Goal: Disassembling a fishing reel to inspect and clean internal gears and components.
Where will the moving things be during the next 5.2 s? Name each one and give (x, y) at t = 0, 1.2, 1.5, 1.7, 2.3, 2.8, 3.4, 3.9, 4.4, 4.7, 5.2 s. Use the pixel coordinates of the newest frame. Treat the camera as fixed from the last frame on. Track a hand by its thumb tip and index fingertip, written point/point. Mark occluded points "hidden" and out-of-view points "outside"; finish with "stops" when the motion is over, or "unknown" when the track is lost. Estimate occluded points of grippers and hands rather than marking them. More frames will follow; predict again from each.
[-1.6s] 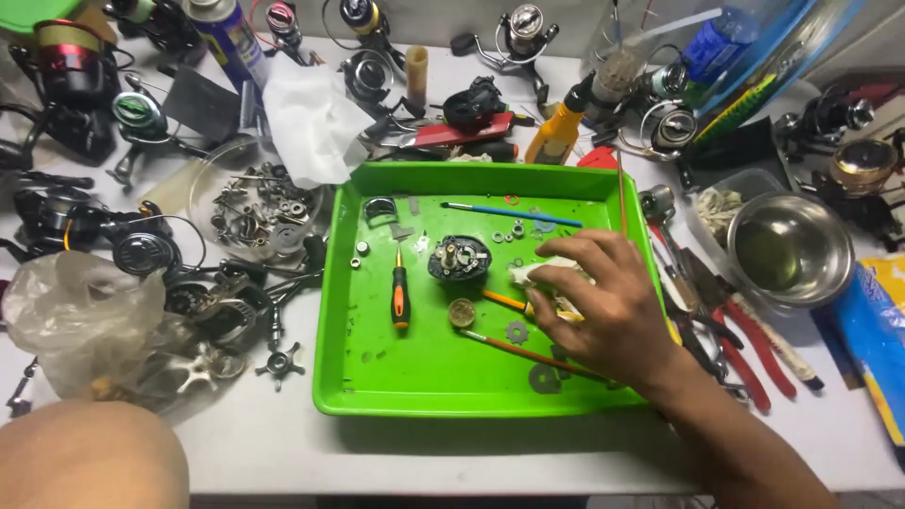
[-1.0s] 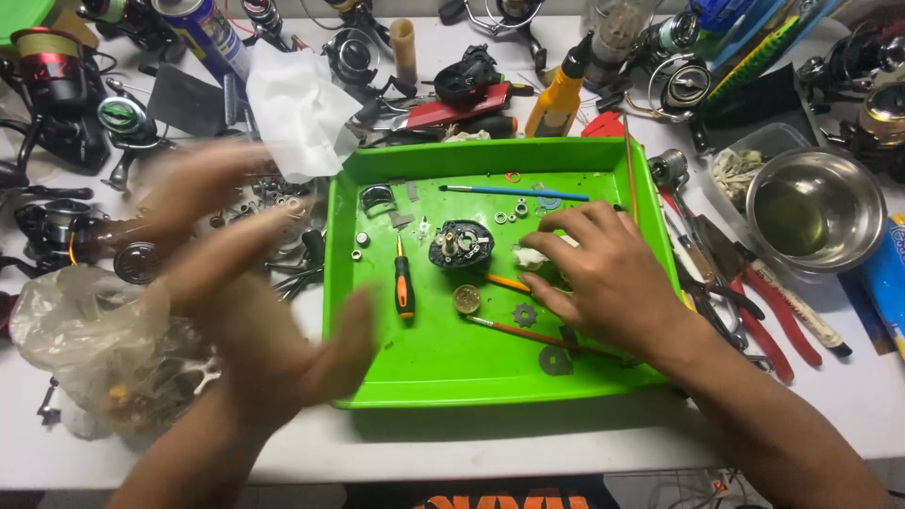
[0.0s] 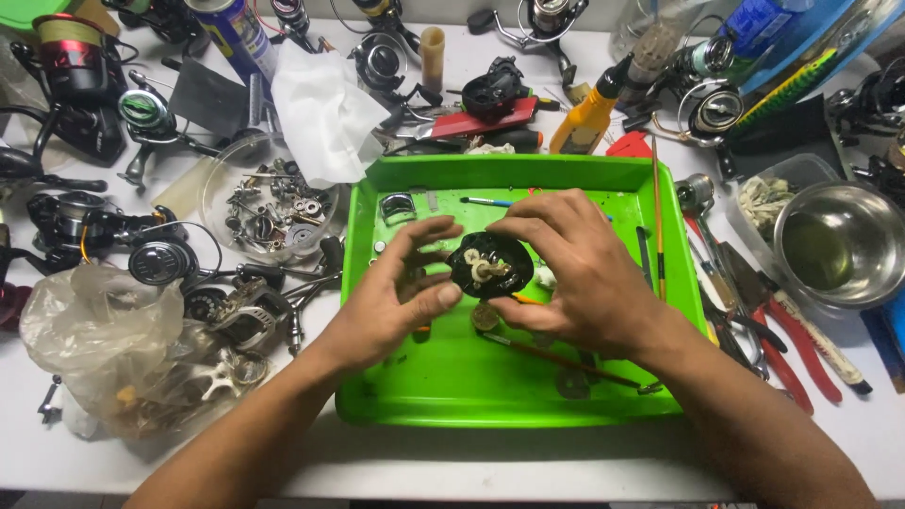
black reel side plate with shaft: (491, 266) (469, 273) (438, 243) (427, 240) (434, 255) (434, 258) (433, 259) (436, 261) (443, 265) (448, 271) (451, 272)
red-handled paintbrush: (557, 359) (557, 359) (557, 359) (557, 359) (557, 359) (501, 366) (517, 386) stops
left hand: (454, 286)/(454, 222) (437, 288)/(459, 235) (389, 233)/(436, 218) (375, 221)/(432, 210) (390, 225)/(450, 229) (385, 223)/(460, 237) (386, 226)/(459, 237) (392, 228)/(459, 241) (395, 231)/(465, 242) (403, 237)/(467, 243) (404, 237)/(466, 246)
right hand: (486, 301)/(493, 226) (497, 324)/(494, 228) (569, 202)/(567, 207) (579, 184)/(564, 228) (541, 268)/(539, 256) (530, 370)/(533, 352) (534, 361)/(542, 336) (551, 349)/(554, 320) (552, 345)/(551, 319) stops

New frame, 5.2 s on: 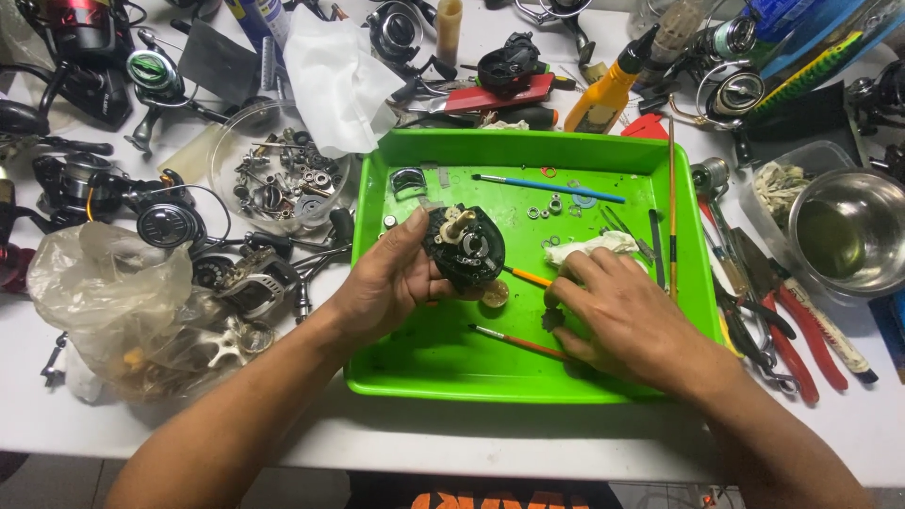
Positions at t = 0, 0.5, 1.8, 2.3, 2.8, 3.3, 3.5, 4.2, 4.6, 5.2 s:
black reel side plate with shaft: (465, 246) (465, 246) (472, 253) (474, 253) (487, 271) (492, 239) (491, 233) (483, 231) stops
toothed metal ratchet gear: (552, 320) (549, 319) (543, 330) (566, 290) (560, 290) (553, 294) (554, 270) (557, 254) (562, 267) (522, 289)
left hand: (419, 208)/(480, 223) (419, 210)/(477, 219) (429, 246)/(461, 215) (466, 303)/(477, 209) (485, 330)/(495, 215) (495, 291)/(502, 200) (492, 281)/(499, 200) (476, 269)/(489, 188) (476, 270)/(479, 165) (519, 308)/(524, 262)
right hand: (561, 329)/(554, 299) (560, 329)/(546, 301) (559, 335)/(555, 338) (580, 285)/(574, 288) (572, 294)/(565, 286) (563, 302)/(564, 295) (566, 277)/(567, 269) (569, 255)/(562, 255) (572, 261)/(581, 273) (531, 282)/(543, 303)

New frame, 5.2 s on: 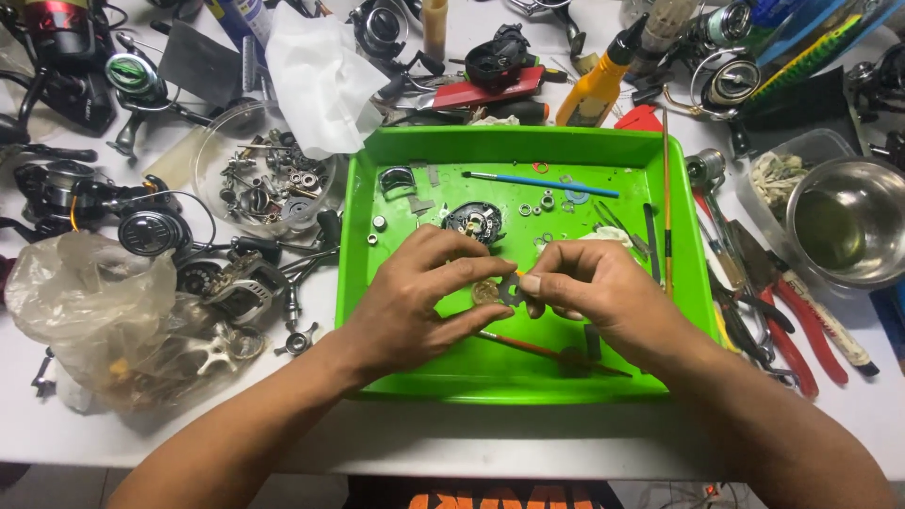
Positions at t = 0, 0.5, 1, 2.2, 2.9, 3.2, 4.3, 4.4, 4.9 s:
toothed metal ratchet gear: (512, 290) (502, 288) (459, 237) (468, 245) (471, 225) (471, 225) (472, 231) stops
left hand: (508, 310)/(511, 263) (497, 310)/(505, 264) (454, 260)/(463, 219) (476, 253)/(474, 226) (451, 217)/(455, 164) (451, 221)/(458, 169) stops
right hand: (520, 283)/(533, 304) (516, 288)/(514, 299) (540, 263)/(534, 260) (486, 244)/(490, 249) (486, 229)/(483, 234) (487, 228)/(483, 235) (486, 235)/(493, 241) stops

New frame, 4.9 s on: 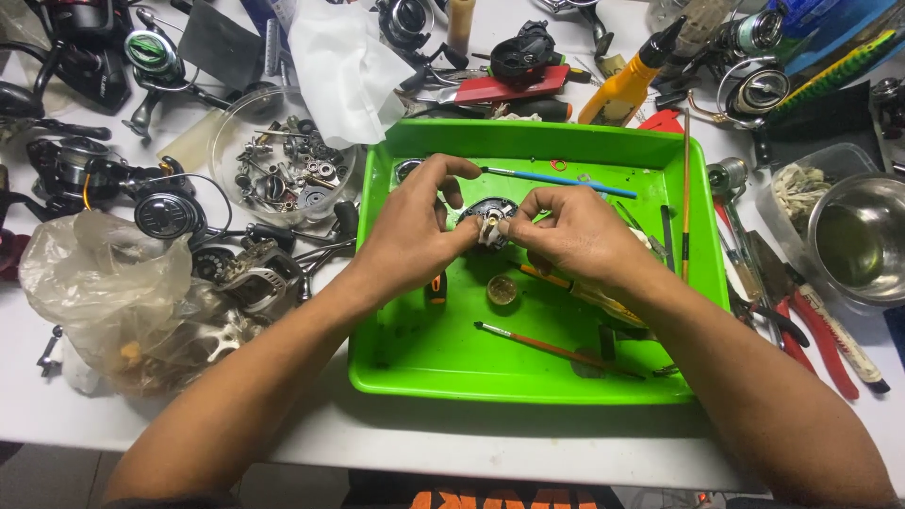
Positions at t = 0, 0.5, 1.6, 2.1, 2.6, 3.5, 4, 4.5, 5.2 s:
black reel side plate with shaft: (489, 228) (489, 228) (489, 228) (483, 229) (519, 233) (508, 254) (481, 212) (473, 216) (469, 213)
toothed metal ratchet gear: (489, 229) (485, 234) (479, 233) (477, 231) (504, 230) (493, 257) (464, 211) (458, 214) (454, 215)
left hand: (475, 221)/(475, 170) (470, 234)/(476, 219) (441, 216)/(455, 173) (444, 224)/(453, 175) (452, 216)/(487, 189) (462, 260)/(516, 198) (418, 216)/(483, 166) (407, 218)/(480, 169) (406, 220)/(477, 168)
right hand: (505, 231)/(512, 239) (510, 239)/(504, 222) (503, 256)/(489, 177) (492, 258)/(471, 185) (501, 272)/(514, 172) (483, 298)/(519, 202) unknown

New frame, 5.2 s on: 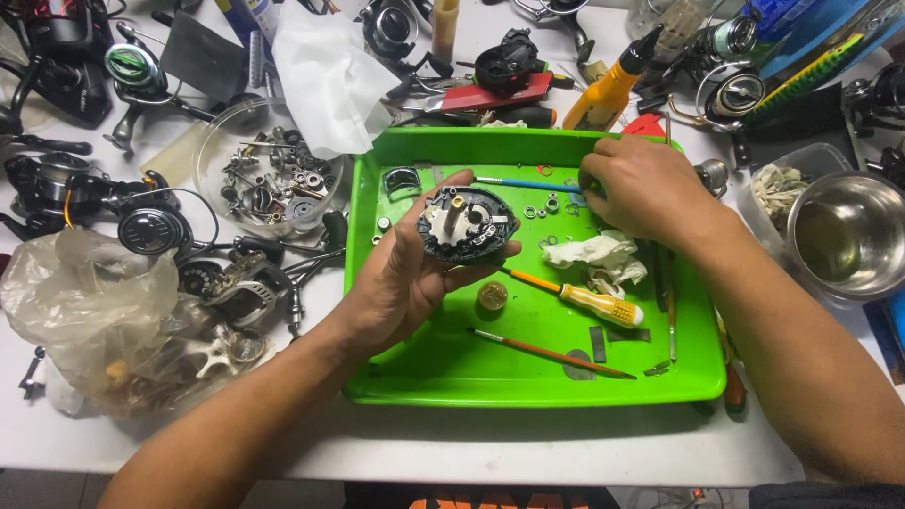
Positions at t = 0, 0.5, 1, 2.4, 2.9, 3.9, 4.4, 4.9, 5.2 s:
black reel side plate with shaft: (465, 226) (468, 228) (470, 228) (468, 227) (467, 227) (436, 204) (435, 203) (438, 208) (439, 211)
toothed metal ratchet gear: (448, 226) (451, 227) (453, 227) (450, 226) (449, 226) (418, 204) (415, 204) (419, 209) (420, 210)
red-handled paintbrush: (552, 355) (552, 355) (552, 355) (552, 355) (552, 355) (552, 355) (552, 355) (547, 343) (549, 320)
large blue washer: (578, 199) (578, 199) (586, 206) (517, 250) stops
left hand: (402, 234)/(470, 179) (406, 234)/(472, 181) (409, 235)/(472, 180) (406, 234)/(471, 182) (406, 233)/(472, 182) (373, 212)/(446, 158) (366, 208)/(444, 159) (373, 211)/(447, 160) (375, 216)/(448, 162)
right hand: (589, 191)/(593, 179) (586, 195)/(586, 184) (589, 208)/(592, 190) (565, 195)/(563, 187) (581, 212)/(588, 199) (530, 221)/(534, 216) (589, 346)/(577, 318) (572, 350)/(581, 334) (577, 358)/(584, 338)

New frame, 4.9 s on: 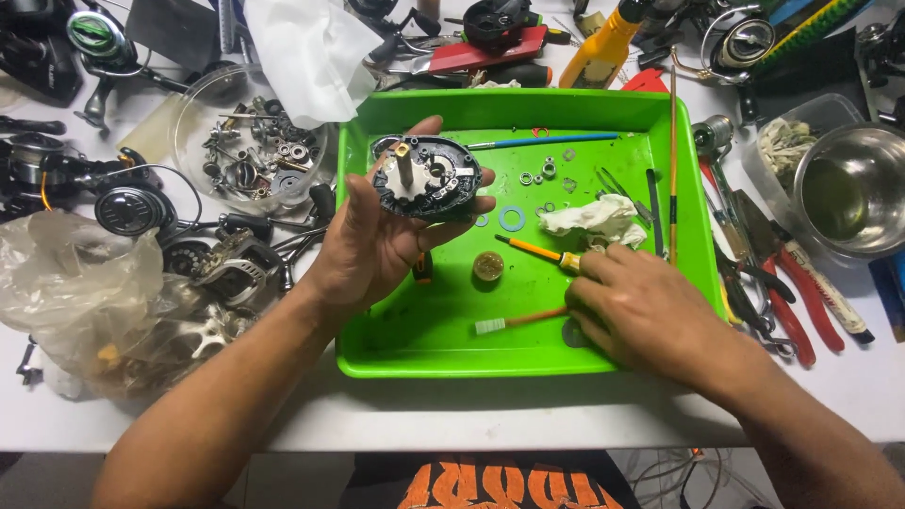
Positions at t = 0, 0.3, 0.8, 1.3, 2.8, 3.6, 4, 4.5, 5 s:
black reel side plate with shaft: (426, 178) (426, 180) (436, 188) (439, 194) (433, 188) (431, 187) (430, 184) (434, 187) (445, 191)
toothed metal ratchet gear: (406, 180) (407, 181) (417, 189) (419, 195) (412, 189) (410, 186) (409, 183) (412, 186) (424, 188)
red-handled paintbrush: (544, 314) (545, 291) stops
crumpled white rag: (594, 222) (594, 222) (594, 222) (594, 222) (648, 312) stops
brass main gear: hidden hidden hidden hidden (609, 245) (609, 245) (609, 245) (611, 239) (633, 201)
dark gray drag disc: (574, 334) (574, 334) (582, 339) (563, 324) (543, 333) stops
left hand: (355, 183)/(435, 126) (357, 188)/(435, 128) (367, 197)/(448, 133) (366, 204)/(454, 137) (363, 193)/(450, 132) (361, 185)/(452, 139) (360, 185)/(453, 138) (362, 185)/(452, 139) (381, 190)/(461, 141)
right hand: (570, 320)/(580, 303) (576, 328)/(583, 308) (586, 338)/(603, 319) (577, 330)/(565, 315) (669, 350)/(652, 316) (597, 208)/(585, 185) (620, 257)/(621, 224) (622, 261)/(618, 230) (650, 236)/(622, 173)

